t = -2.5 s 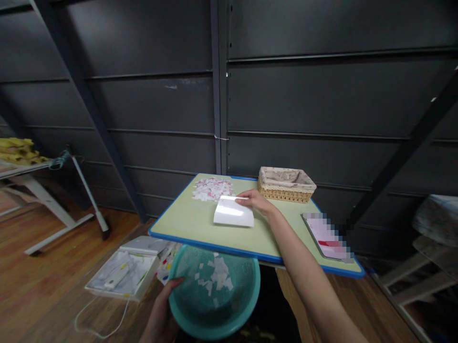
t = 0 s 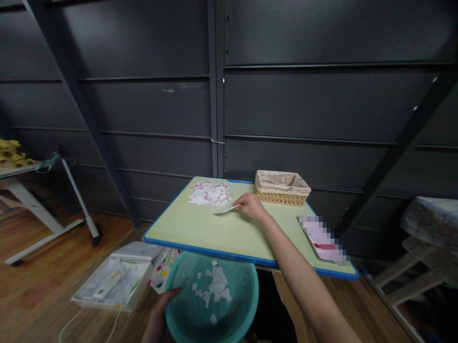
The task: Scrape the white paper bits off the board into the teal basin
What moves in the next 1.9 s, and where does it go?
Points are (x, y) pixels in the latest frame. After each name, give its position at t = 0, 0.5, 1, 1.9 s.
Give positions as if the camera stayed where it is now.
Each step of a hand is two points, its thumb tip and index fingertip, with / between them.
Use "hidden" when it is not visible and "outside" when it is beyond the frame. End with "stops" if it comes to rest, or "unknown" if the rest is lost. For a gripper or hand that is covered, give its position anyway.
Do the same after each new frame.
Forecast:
white plastic scraper: (227, 209) (239, 196) (238, 201) (235, 199)
right hand: (238, 207)/(232, 206) (249, 198)/(244, 196) (248, 201)/(243, 199) (249, 199)/(239, 197)

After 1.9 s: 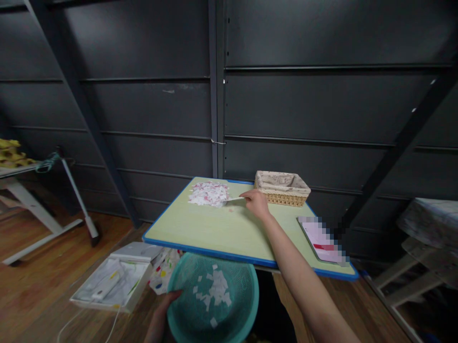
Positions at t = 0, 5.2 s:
white plastic scraper: (235, 199) (230, 213)
left hand: (186, 290)/(187, 284) (190, 309)/(182, 297)
right hand: (249, 200)/(239, 198) (242, 205)/(236, 208)

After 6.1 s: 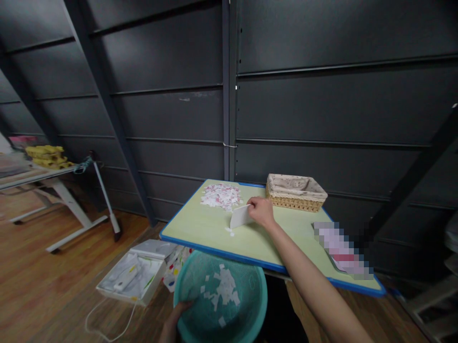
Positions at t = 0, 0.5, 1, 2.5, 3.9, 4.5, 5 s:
white plastic scraper: (240, 216) (237, 217) (242, 215) (243, 201) (238, 204) stops
white paper bits: (230, 232) (229, 231) (229, 231) hidden (229, 210) stops
right hand: (253, 206)/(247, 208) (250, 210)/(243, 208) (253, 211)/(242, 206) (251, 196)/(249, 193) (245, 201)/(243, 198) stops

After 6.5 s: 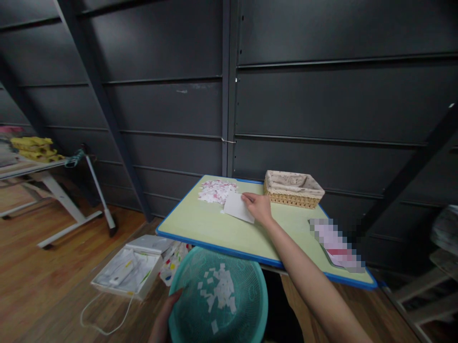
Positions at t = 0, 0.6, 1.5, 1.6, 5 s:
white plastic scraper: (238, 207) (242, 198) (241, 203) (242, 200) (240, 206)

